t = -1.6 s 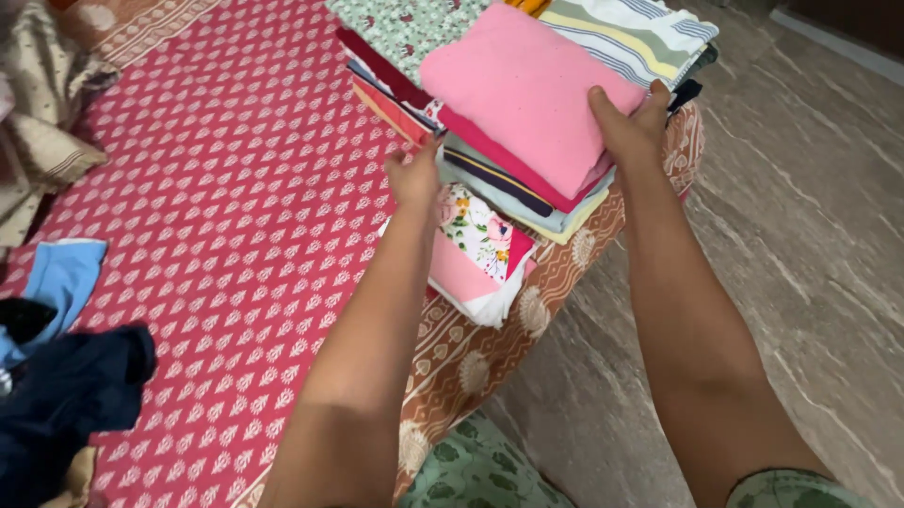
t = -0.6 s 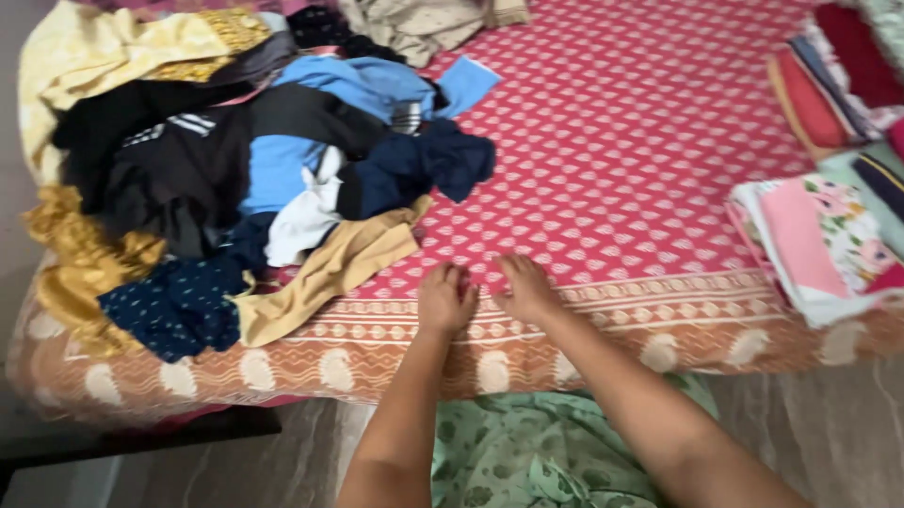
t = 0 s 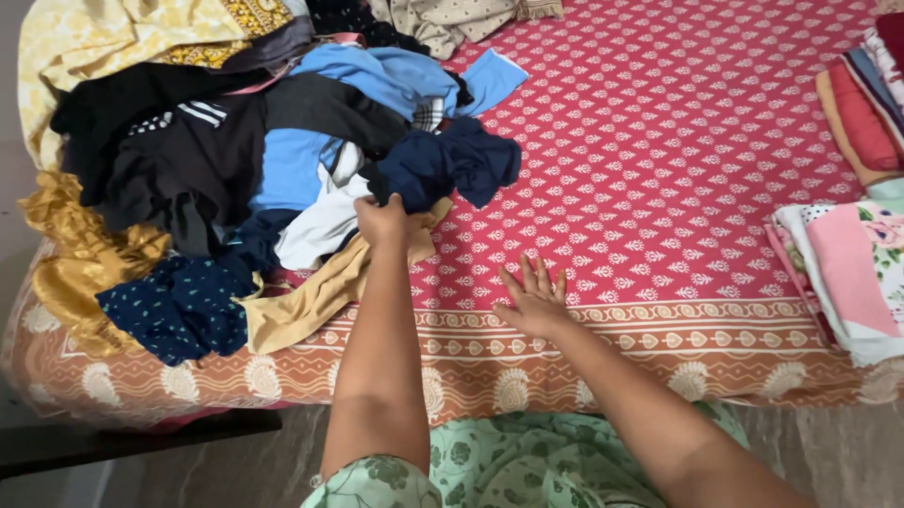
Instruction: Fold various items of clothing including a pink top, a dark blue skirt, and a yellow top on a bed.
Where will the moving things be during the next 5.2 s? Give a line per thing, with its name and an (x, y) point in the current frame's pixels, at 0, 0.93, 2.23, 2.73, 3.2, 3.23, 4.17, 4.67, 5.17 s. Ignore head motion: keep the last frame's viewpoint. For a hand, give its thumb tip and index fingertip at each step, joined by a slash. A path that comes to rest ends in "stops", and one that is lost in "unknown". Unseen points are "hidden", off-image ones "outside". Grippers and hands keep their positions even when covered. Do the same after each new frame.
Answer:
navy and white T-shirt: (400, 179) (528, 302) (570, 306) (571, 293) (557, 289) (558, 291) (654, 261) (644, 208) (627, 104)
tan garment: (328, 286) (328, 286) (301, 250) (285, 268) stops
left hand: (396, 195)/(374, 200) (465, 304)/(432, 284) (316, 233)/(262, 234) (492, 325)/(481, 296) (434, 287)/(427, 299) (437, 289)/(432, 297) (450, 287)/(449, 262) (482, 144)/(519, 179) (410, 102)/(364, 58)
right hand: (493, 308)/(502, 265) (614, 272)/(588, 275) (631, 264)/(641, 264) (681, 245)/(685, 249) (575, 290)/(574, 284) (569, 289)/(568, 279) outside outside outside

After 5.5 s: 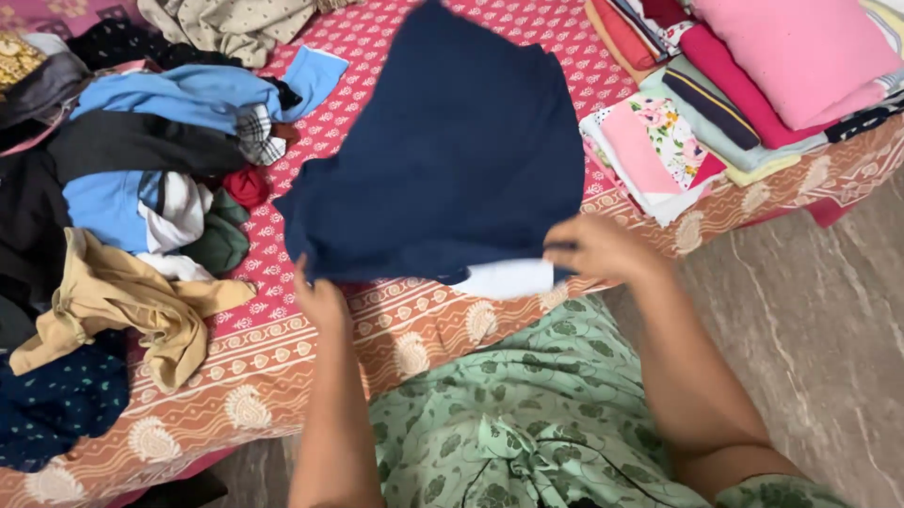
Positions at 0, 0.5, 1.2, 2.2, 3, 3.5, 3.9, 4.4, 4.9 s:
navy and white T-shirt: (445, 162) (450, 162) (482, 190) (410, 170) (427, 225) (437, 211) (101, 78) (420, 189) (419, 196)
left hand: (314, 275)/(298, 252) (350, 257)/(338, 234) (436, 245)/(434, 246) (436, 241)/(475, 260) (376, 370)/(389, 336) (210, 216)/(229, 200) outside (289, 363)/(303, 342) (267, 328)/(280, 315)
right hand: (552, 257)/(551, 250) (519, 222)/(520, 188) (493, 282)/(463, 269) (476, 278)/(468, 259) (571, 164)/(560, 157) (662, 53)/(653, 45) unknown

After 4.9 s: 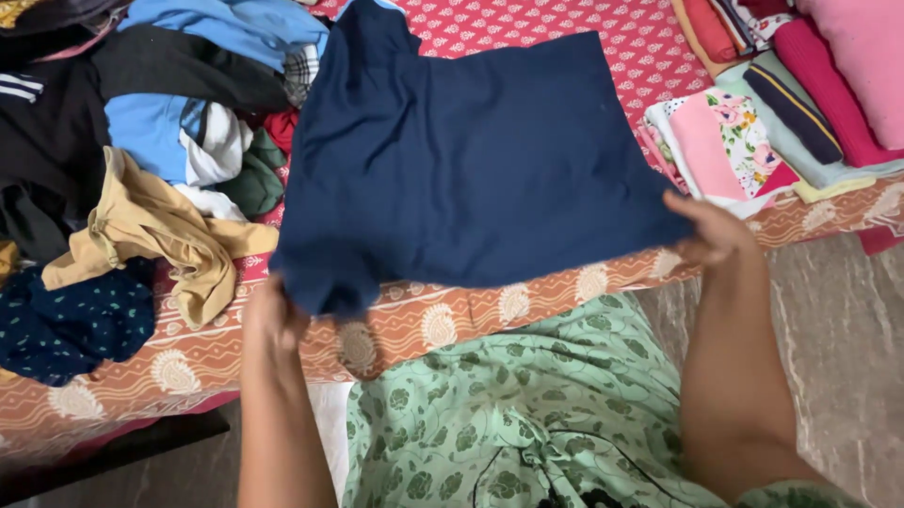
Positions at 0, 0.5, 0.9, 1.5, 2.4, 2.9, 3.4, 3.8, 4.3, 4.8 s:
navy and white T-shirt: (466, 162) (474, 133) (466, 140) (471, 186) (499, 184) (500, 184) (504, 178) (505, 179) (503, 187) (492, 198)
left hand: (287, 270)/(302, 259) (296, 198)/(286, 195) (291, 231)/(283, 234) (233, 300)/(223, 299) (321, 237)/(306, 229) (306, 220)/(304, 208) (337, 185)/(350, 176) (313, 146)/(313, 141) (315, 162)/(311, 149) (276, 243)/(282, 206)
right hand: (670, 190)/(656, 202) (633, 181)/(652, 168) (639, 189)/(660, 191) (684, 213)/(691, 209) (420, 207)/(426, 194) (413, 206)/(409, 187) (409, 207)/(408, 186) (413, 196)/(414, 173) (410, 196)/(409, 184) (406, 229)/(400, 210)

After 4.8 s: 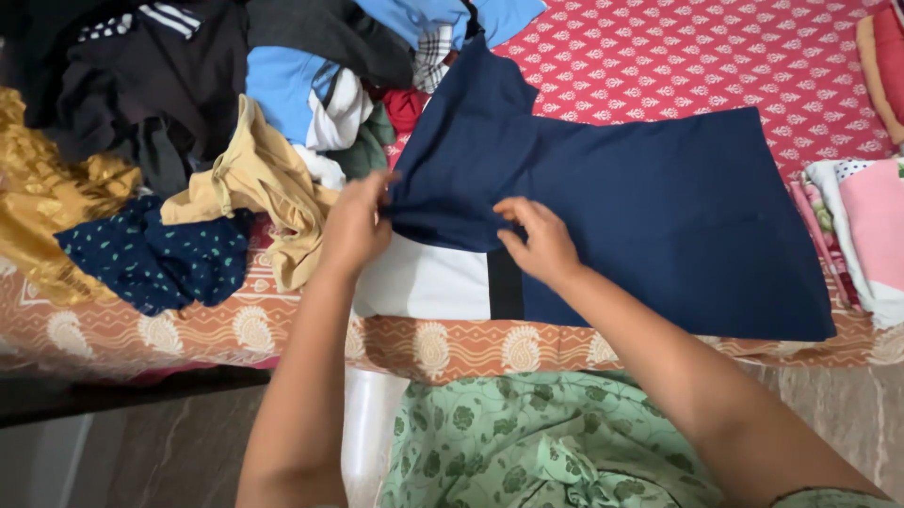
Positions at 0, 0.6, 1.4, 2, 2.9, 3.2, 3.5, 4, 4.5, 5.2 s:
navy and white T-shirt: (600, 219) (588, 223) (575, 226) (564, 229) (568, 227) (577, 224) stops
left hand: (379, 219)/(394, 186) (421, 253)/(420, 231) (391, 247)/(373, 224) (379, 236)/(365, 225) (439, 268)/(423, 232) (442, 267)/(424, 231) (440, 267)/(422, 229) (440, 272)/(419, 235) (436, 267)/(415, 231) (435, 252)/(413, 220)
right hand: (502, 232)/(501, 211) (472, 270)/(464, 253) (675, 248)/(666, 227) (749, 242)/(771, 230) (673, 283)/(706, 248) (708, 277)/(742, 248) (720, 292)/(746, 256) (754, 293)/(776, 267) (776, 315)/(806, 324) (674, 266)/(701, 233)

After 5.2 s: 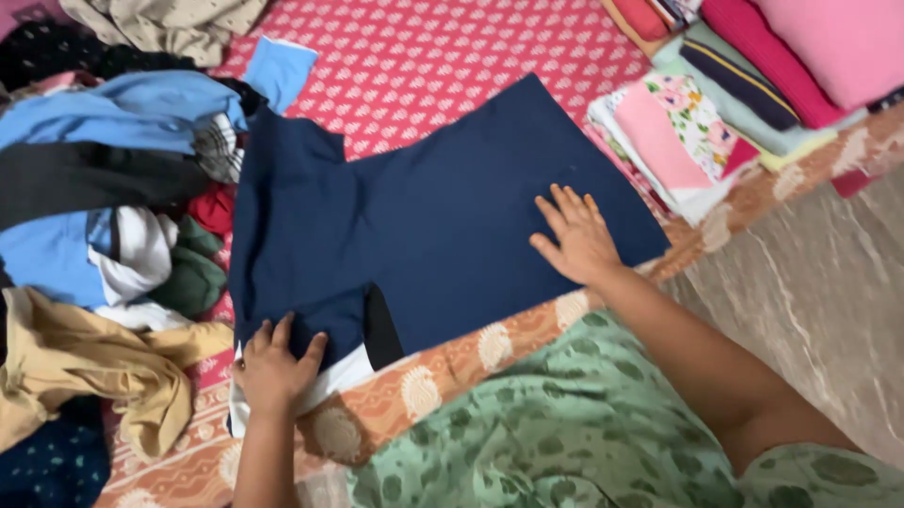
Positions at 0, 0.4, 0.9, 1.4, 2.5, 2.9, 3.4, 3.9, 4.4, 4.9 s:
navy and white T-shirt: (431, 240) (434, 246) (427, 243) (426, 261) (439, 261) (418, 249) (427, 221) stops
left hand: (316, 332)/(280, 311) (259, 179)/(237, 174) (259, 167)/(245, 170) (253, 315)/(236, 292) (279, 359)/(281, 356) (187, 220)/(176, 218) (299, 304)/(298, 287) (288, 299)/(287, 291) (337, 310)/(310, 289) (270, 350)/(232, 350)
right hand: (534, 235)/(540, 195) (506, 121)/(503, 102) (512, 122)/(508, 102) (569, 170)/(570, 159) (616, 198)/(612, 188) (574, 86)/(566, 73) (591, 157)/(576, 152) (593, 139)/(591, 141) (484, 258)/(479, 219) (544, 220)/(551, 180)

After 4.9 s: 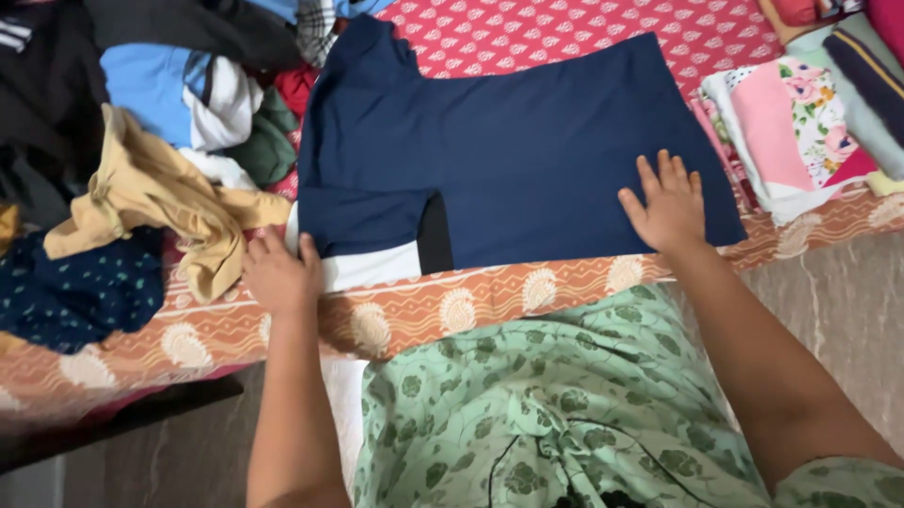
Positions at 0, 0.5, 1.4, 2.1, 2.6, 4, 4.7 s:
navy and white T-shirt: (501, 162) (512, 168) (484, 188) (480, 191) (488, 198) (517, 200) (517, 196)
left hand: (314, 238)/(279, 226) (300, 244)/(280, 250) (334, 58)/(311, 50) (304, 198)/(304, 184) (315, 259)/(314, 238) (330, 258)/(334, 243) (312, 217)/(322, 191)
right hand: (615, 195)/(635, 157) (556, 214)/(576, 172) (603, 87)/(592, 34) (654, 157)/(656, 142) (685, 193)/(679, 181) (412, 216)/(414, 201) (427, 202)/(411, 179)

